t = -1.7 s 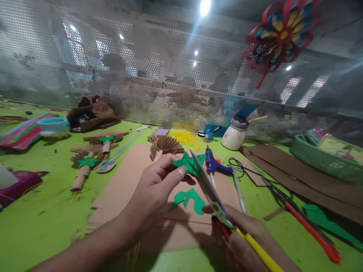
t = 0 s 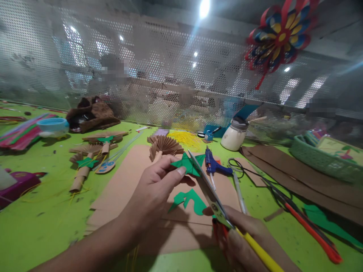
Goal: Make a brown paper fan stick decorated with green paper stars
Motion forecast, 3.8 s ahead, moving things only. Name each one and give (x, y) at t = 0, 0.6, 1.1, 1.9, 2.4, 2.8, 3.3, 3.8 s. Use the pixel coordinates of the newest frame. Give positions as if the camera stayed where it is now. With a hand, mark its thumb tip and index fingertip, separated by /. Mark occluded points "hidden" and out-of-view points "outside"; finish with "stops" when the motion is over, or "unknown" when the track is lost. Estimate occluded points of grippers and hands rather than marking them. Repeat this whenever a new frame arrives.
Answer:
green paper star: (188, 165) (188, 169) (193, 174) (197, 176) stops
left hand: (188, 170)/(192, 170) (185, 165)/(181, 171) (187, 171)/(184, 178) (193, 179)/(187, 184) (194, 177)/(185, 185) (196, 177)/(187, 185) stops

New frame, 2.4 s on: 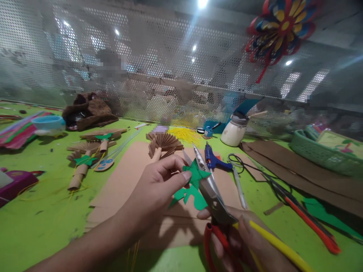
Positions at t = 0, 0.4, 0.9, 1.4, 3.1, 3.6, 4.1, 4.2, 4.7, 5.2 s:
left hand: (194, 173)/(184, 181) (195, 173)/(186, 181) (196, 174)/(186, 183) (196, 175)/(186, 183) (196, 175)/(188, 183) stops

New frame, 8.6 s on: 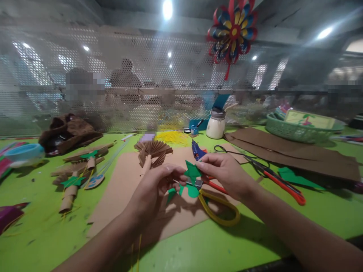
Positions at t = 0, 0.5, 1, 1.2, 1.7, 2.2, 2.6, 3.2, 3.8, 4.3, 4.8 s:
green paper star: (192, 172) (195, 173) (195, 176) (194, 179) (175, 164) (176, 164) (178, 165) (174, 161) stops
scissors with yellow and red handles: (206, 190) (206, 190) (206, 190) (206, 190) (206, 190) (204, 190) (204, 190) (219, 174) (216, 185) (216, 188) (214, 189)
left hand: (176, 168)/(186, 174) (188, 175)/(187, 179) (187, 171)/(190, 178) (195, 179)/(191, 185) (179, 165)/(171, 170) (179, 166)/(171, 169) (180, 167)/(174, 170) (175, 162)/(167, 166) stops
right hand: (195, 164)/(200, 173) (197, 166)/(203, 175) (197, 168)/(203, 177) (196, 169)/(200, 179) (201, 173)/(202, 181) (214, 195)/(209, 190) (220, 203)/(205, 188) (217, 190)/(212, 182) (225, 209)/(205, 190) (223, 210)/(203, 188) (218, 210)/(201, 190)

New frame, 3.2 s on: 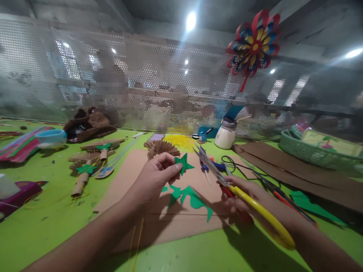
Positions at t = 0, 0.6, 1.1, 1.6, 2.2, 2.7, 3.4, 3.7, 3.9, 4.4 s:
scissors with yellow and red handles: (227, 185) (222, 195) (222, 198) (220, 199) (222, 201) (223, 201) (222, 201) (222, 201) (222, 201) (227, 187)
right hand: (223, 201)/(218, 192) (232, 222)/(210, 199) (228, 223)/(209, 197) (224, 222)/(206, 198) (221, 226)/(208, 202) (221, 225)/(209, 201) (225, 223)/(208, 203) (226, 223)/(209, 206) (223, 221)/(209, 203) (222, 197)/(216, 189)

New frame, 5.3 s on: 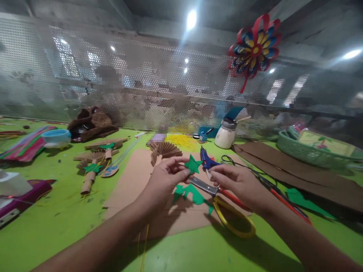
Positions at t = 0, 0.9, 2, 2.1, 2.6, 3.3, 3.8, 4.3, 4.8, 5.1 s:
green paper star: (192, 165) (200, 177) (201, 172) (203, 172) (201, 178) (197, 169) (196, 169) (196, 170) (199, 169) (199, 167)
left hand: (193, 170)/(190, 162) (198, 176)/(196, 182) (199, 179)/(197, 184) (196, 175)/(198, 184) (199, 176)/(197, 183) (184, 162)/(190, 173) (195, 176)/(192, 181) (195, 176)/(191, 180) (181, 160)/(185, 164) (174, 151)/(173, 155)
right hand: (211, 176)/(207, 178) (203, 173)/(207, 180) (207, 175)/(207, 174) (209, 177)/(209, 175) (210, 174)/(206, 164) (203, 177)/(202, 182) (201, 178)/(200, 184) (206, 171)/(203, 177) (203, 175)/(204, 180) (203, 173)/(204, 179)

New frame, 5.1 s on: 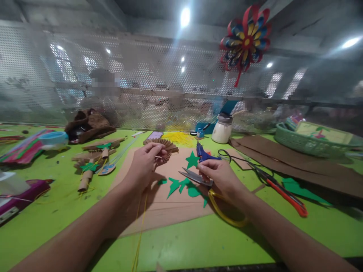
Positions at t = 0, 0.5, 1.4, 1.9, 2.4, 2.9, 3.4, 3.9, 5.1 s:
green paper star: (192, 160) (193, 159) (191, 158) (189, 161) (199, 155) (206, 148) (205, 148) (181, 186) (175, 200)
brown paper fan stick: (162, 146) (162, 146) (162, 146) (162, 146) (162, 146) (162, 146) (162, 146) (154, 152) (157, 118)
left hand: (166, 145)/(165, 149) (171, 153)/(171, 156) (176, 154)/(177, 164) (188, 171)/(186, 175) (180, 160)/(181, 166) (156, 151)/(156, 154) (141, 142)/(140, 151) (153, 171)/(145, 173) (159, 137)/(157, 144)
right hand: (196, 165)/(198, 172) (197, 164)/(199, 170) (196, 165)/(197, 171) (193, 168)/(194, 174) (201, 161)/(203, 168) (209, 154)/(210, 161) (207, 153)/(208, 161) (187, 189)/(190, 197) (182, 182)/(181, 190)

